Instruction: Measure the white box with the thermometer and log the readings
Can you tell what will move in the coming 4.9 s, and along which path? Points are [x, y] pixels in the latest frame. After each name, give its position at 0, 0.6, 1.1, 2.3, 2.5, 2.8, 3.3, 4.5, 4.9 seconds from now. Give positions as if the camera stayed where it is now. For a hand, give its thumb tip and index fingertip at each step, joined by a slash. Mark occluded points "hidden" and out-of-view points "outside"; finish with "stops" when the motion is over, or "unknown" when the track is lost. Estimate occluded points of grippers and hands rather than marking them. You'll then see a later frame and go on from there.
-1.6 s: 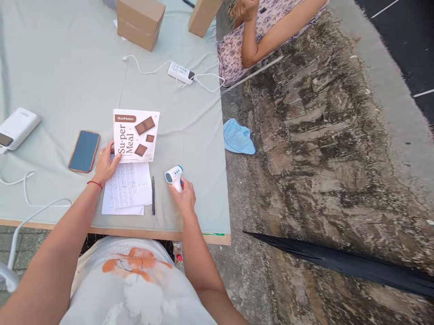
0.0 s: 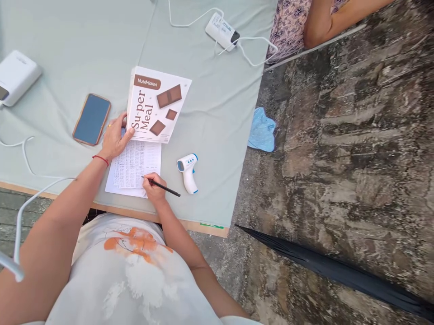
white and blue infrared thermometer: [188, 171] [188, 171] [188, 171] [188, 171] [188, 171] [188, 171] [188, 171] [187, 160] [178, 158]
right hand: [145, 179]/[144, 181] [144, 179]/[143, 182] [145, 179]/[144, 181] [146, 180]/[145, 182] [146, 180]/[145, 182] [148, 179]/[146, 181] [147, 178]/[147, 181] [172, 169]/[169, 160] [171, 164]/[173, 163]

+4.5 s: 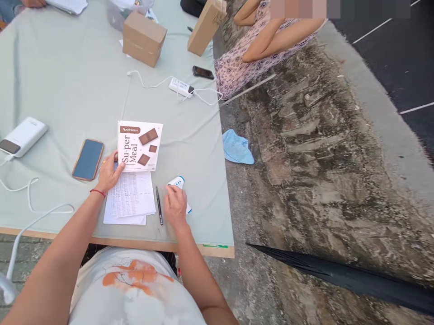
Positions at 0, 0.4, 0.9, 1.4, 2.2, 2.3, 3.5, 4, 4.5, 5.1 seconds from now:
white and blue infrared thermometer: [178, 185] [170, 184] [149, 171] [148, 171] [164, 182] [165, 182] [179, 194] stops
black pen: [159, 206] [159, 206] [159, 206] [159, 206] [159, 206] [159, 206] [163, 210] [163, 213] stops
right hand: [167, 195]/[163, 186] [164, 190]/[166, 188] [141, 177]/[142, 178] [140, 177]/[140, 177] [153, 192]/[152, 190] [155, 193]/[153, 190] [163, 201]/[162, 195] [144, 206]/[144, 205] [142, 208]/[145, 210] [143, 208]/[145, 212]

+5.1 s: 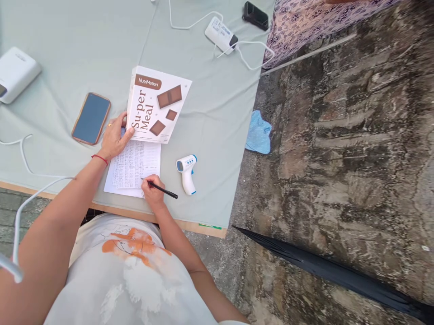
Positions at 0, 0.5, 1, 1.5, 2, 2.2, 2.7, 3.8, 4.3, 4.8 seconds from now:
white and blue infrared thermometer: [186, 172] [186, 172] [186, 172] [186, 172] [186, 172] [186, 172] [182, 164] [158, 141] [162, 143] [178, 151]
black pen: [161, 189] [162, 189] [164, 189] [166, 189] [166, 192] [159, 187] [152, 181] stops
left hand: [133, 129]/[130, 114] [134, 129]/[130, 114] [134, 130]/[130, 114] [134, 129]/[130, 114] [134, 129]/[130, 115] [132, 128]/[128, 114] [128, 129]/[124, 116] [127, 128]/[124, 115] [128, 127]/[124, 114] [128, 125]/[122, 110]
right hand: [144, 181]/[145, 184] [145, 180]/[145, 183] [146, 181]/[147, 184] [147, 181]/[149, 184] [151, 178]/[150, 180] [157, 174]/[153, 167] [174, 170]/[182, 165] [151, 147]/[153, 142] [151, 147]/[153, 145] [165, 157]/[167, 151]

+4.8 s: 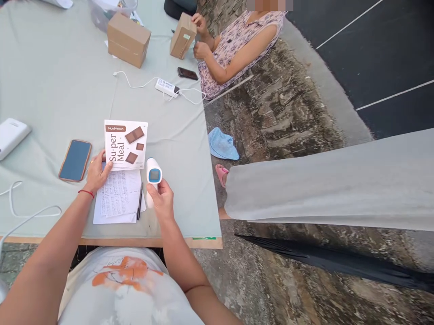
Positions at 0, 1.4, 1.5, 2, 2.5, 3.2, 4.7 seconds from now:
white and blue infrared thermometer: [153, 177] [164, 190] stops
black pen: [140, 202] [146, 215] [148, 213] [153, 211] [149, 213] [149, 212] [145, 212]
right hand: [146, 183]/[148, 177] [157, 208]/[154, 212] [159, 210]/[157, 213] [137, 208]/[139, 209] stops

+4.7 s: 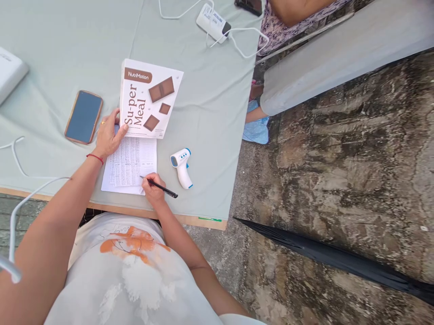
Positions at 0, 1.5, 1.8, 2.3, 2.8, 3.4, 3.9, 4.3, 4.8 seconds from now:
white and blue infrared thermometer: [181, 165] [179, 158] [171, 153] [149, 136] [150, 137] [167, 153] [181, 169] stops
black pen: [160, 187] [154, 177] [154, 177] [154, 177] [154, 177] [154, 177] [154, 177] [160, 179] [159, 188]
right hand: [143, 179]/[145, 183] [170, 168]/[171, 159] [163, 160]/[164, 164] [143, 142]/[141, 144] [142, 141]/[140, 141] [159, 162]/[162, 154] [155, 170]/[157, 165] [157, 177]/[153, 169] [148, 179]/[141, 170]

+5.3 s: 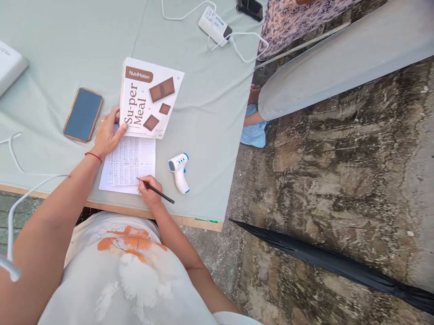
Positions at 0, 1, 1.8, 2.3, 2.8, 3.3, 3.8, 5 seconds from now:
white and blue infrared thermometer: [179, 170] [179, 170] [179, 170] [179, 170] [179, 170] [173, 160] [171, 153] [150, 133]
black pen: [157, 190] [155, 190] [155, 191] [158, 191] [156, 187] [148, 173] stops
right hand: [139, 181]/[138, 183] [140, 182]/[139, 184] [141, 182]/[140, 183] [142, 181]/[142, 183] [150, 174]/[146, 167] [164, 168]/[168, 157] [162, 160]/[159, 158] [139, 137]/[139, 145]

